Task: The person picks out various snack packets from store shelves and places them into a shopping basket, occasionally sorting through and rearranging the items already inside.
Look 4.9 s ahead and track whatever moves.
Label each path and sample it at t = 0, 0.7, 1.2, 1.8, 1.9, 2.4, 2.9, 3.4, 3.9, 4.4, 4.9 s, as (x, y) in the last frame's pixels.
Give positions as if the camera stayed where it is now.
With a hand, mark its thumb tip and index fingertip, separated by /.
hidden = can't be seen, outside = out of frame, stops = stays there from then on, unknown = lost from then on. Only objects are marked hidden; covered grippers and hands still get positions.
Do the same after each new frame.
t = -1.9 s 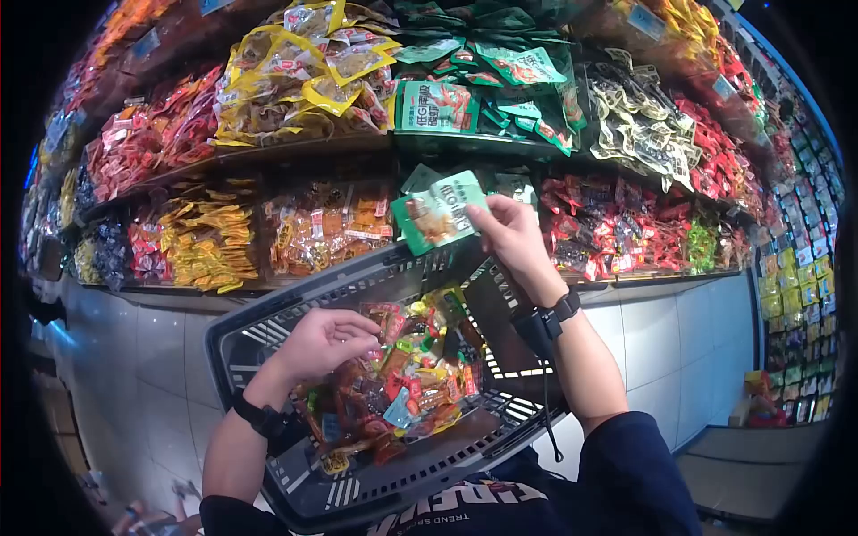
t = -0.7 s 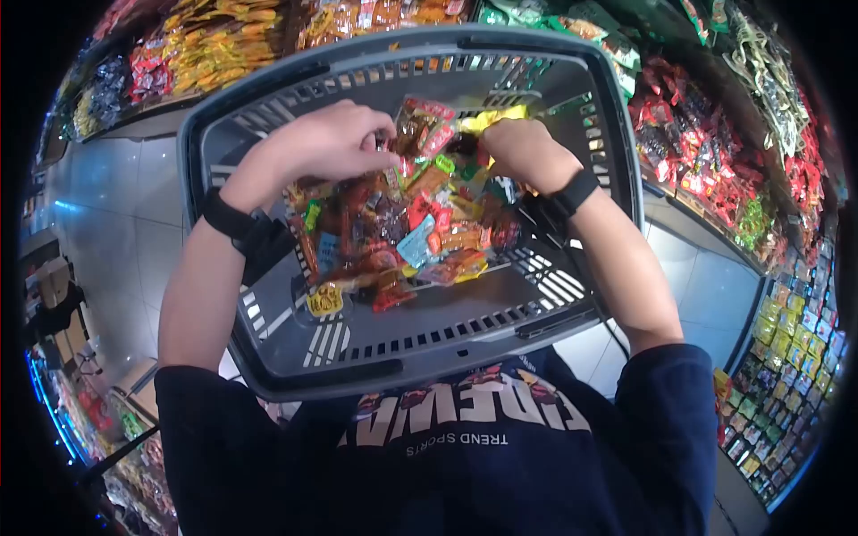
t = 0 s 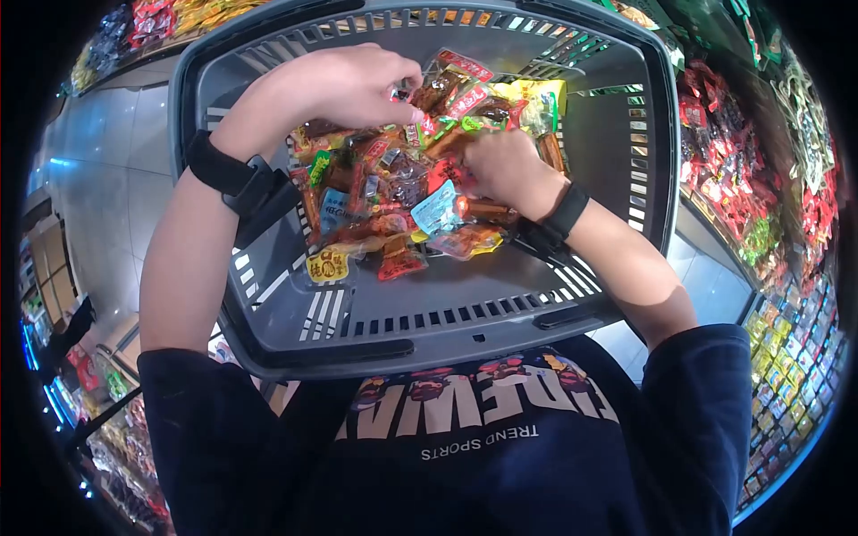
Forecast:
light blue snack packet: (437, 209) (488, 125) (503, 126) (507, 102) (526, 90) (544, 61) (519, 60) (553, 32) hidden hidden hidden
light blue snack packet: (334, 209) (334, 209) (368, 184) (410, 157) (408, 162) (433, 119) (481, 111) (553, 35) hidden hidden hidden
yellow-edged clear snack packet: hidden hidden hidden (445, 149) (446, 149) (427, 144) (403, 140) (433, 105) (396, 95) (419, 84) (437, 74)
left hand: (414, 112)/(411, 85) (343, 206)/(342, 195) (336, 215)/(343, 206) (378, 142)/(379, 119) (390, 130)/(393, 106) (407, 81)/(403, 71) (441, 75)/(414, 82) (446, 37)/(417, 46) (432, 42)/(397, 44) (413, 10)/(391, 26) (421, 3)/(409, 27)
right hand: (485, 195)/(491, 172) (511, 114)/(501, 98) (522, 109)/(516, 99) (547, 87)/(531, 76) (571, 82)/(553, 74) (574, 84)/(561, 80) (517, 83)/(524, 28) (563, 50)/(559, 20) unknown

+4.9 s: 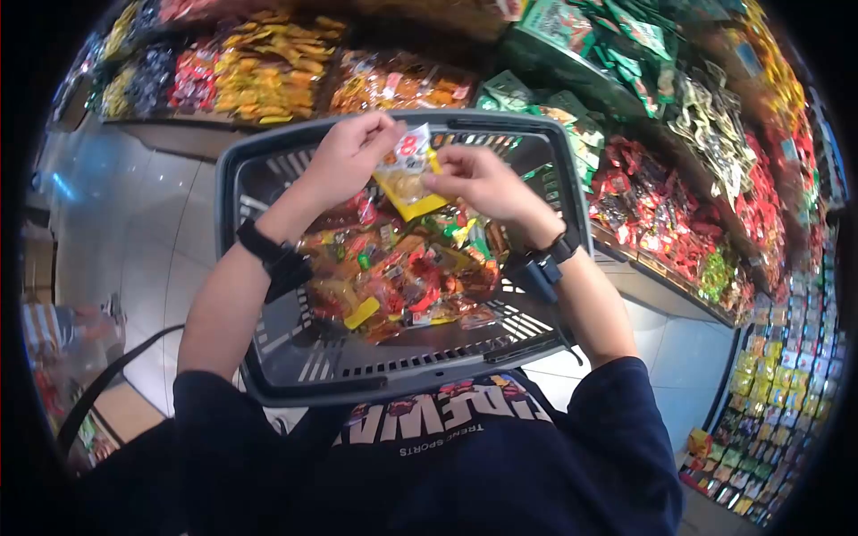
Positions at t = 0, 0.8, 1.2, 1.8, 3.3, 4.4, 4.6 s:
yellow-edged clear snack packet: (410, 174) (434, 137) (430, 129) outside hidden hidden hidden
left hand: (403, 131)/(396, 145) (409, 144)/(404, 144) (400, 135)/(400, 139) (399, 149)/(395, 147) (365, 153)/(360, 160) (385, 285)/(374, 260) (367, 273)/(383, 250)
right hand: (425, 181)/(434, 186) (450, 148)/(453, 138) (456, 135)/(453, 129) outside (391, 282)/(356, 279) (442, 243)/(424, 218) (448, 248)/(426, 227)

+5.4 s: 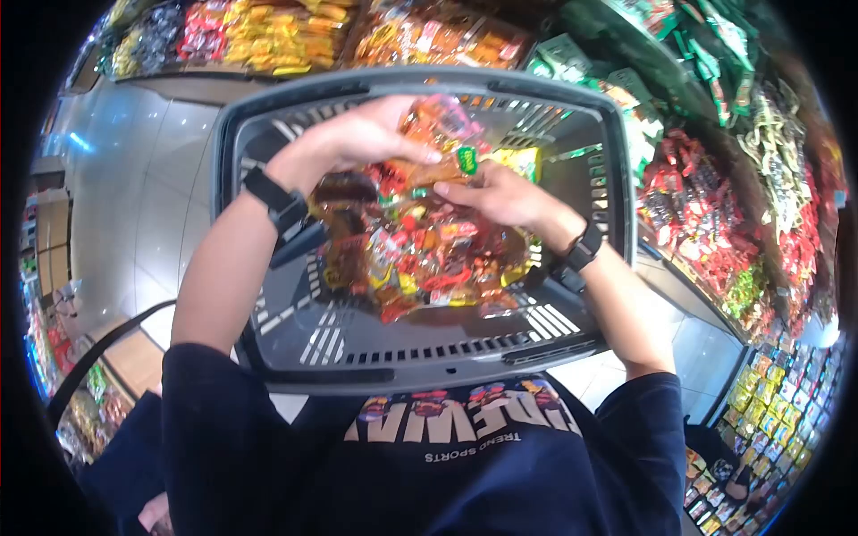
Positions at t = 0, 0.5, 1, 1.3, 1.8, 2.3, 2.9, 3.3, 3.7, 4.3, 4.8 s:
orange snack packet with pink top: (437, 129) (448, 124) (451, 126) (462, 148) (442, 192) (445, 197) (441, 194) (486, 163) (475, 192) (484, 178) (493, 191)
left hand: (439, 162)/(456, 119) (441, 125)/(462, 111) (437, 110)/(456, 117) (431, 148)/(461, 144) (448, 200)/(450, 178) unknown
right hand: (438, 183)/(443, 204) (478, 128)/(477, 155) (487, 128)/(484, 127) (510, 130)/(494, 108) (459, 207)/(466, 185) (473, 209)/(483, 191) (478, 189)/(487, 173) (523, 169)/(539, 167) (517, 186)/(529, 171) (513, 185)/(517, 164) (512, 194)/(516, 177)

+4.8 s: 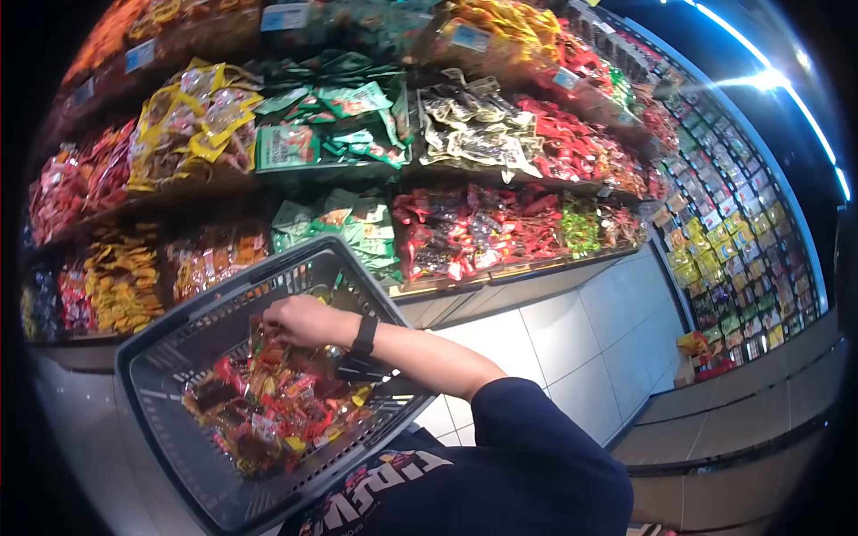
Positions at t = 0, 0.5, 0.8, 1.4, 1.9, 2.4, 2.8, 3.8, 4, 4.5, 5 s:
left hand: (287, 457)/(275, 444) (307, 442)/(295, 424) (259, 449)/(242, 409) unknown

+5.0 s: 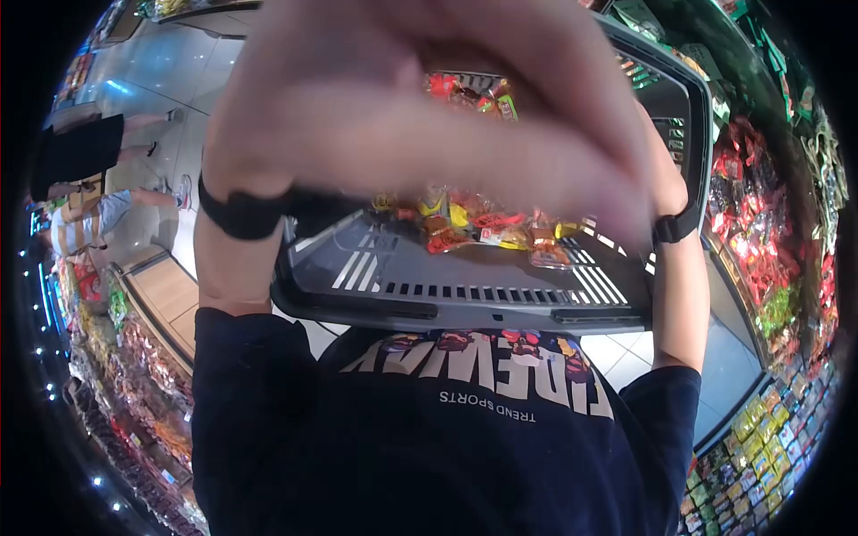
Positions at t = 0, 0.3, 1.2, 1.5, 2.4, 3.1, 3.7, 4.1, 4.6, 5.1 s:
left hand: (605, 181)/(637, 162) (555, 88)/(531, 86) unknown
right hand: (579, 121)/(574, 102) (577, 117)/(575, 97) (586, 149)/(575, 135) (440, 193)/(444, 167) unknown

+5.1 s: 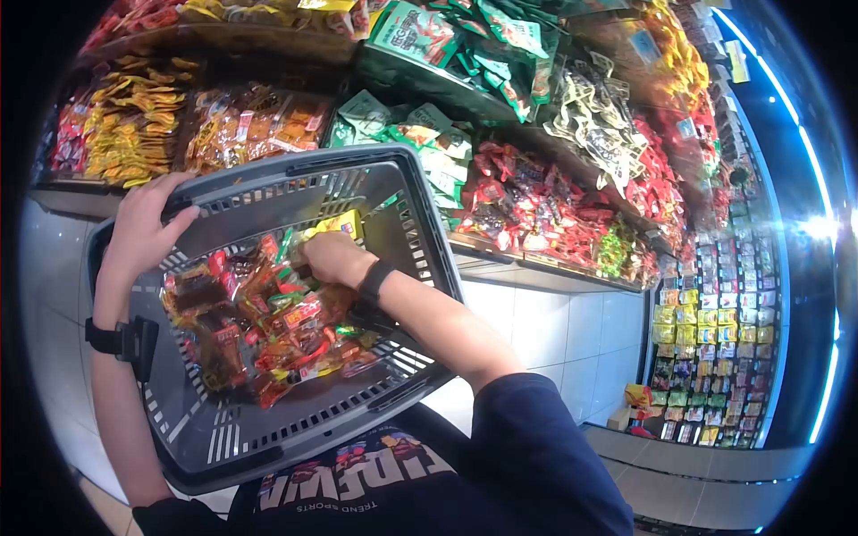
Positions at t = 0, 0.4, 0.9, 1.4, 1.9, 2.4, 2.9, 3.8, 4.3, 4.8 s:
left hand: (190, 212)/(187, 173) (191, 217)/(185, 183) (191, 221)/(183, 188) (202, 241)/(193, 220) (203, 317)/(200, 287) (218, 300)/(218, 298) (234, 337)/(239, 323) (229, 338)/(231, 323) (229, 335)/(231, 317) (208, 312)/(209, 290)
right hand: (316, 270)/(315, 262) (325, 299)/(305, 270) (311, 276)/(300, 263) (311, 278)/(300, 262) (315, 280)/(304, 261) (313, 280)/(311, 273) (316, 289)/(309, 273) (313, 288)/(313, 278) (309, 284)/(308, 273) (330, 273)/(332, 267)

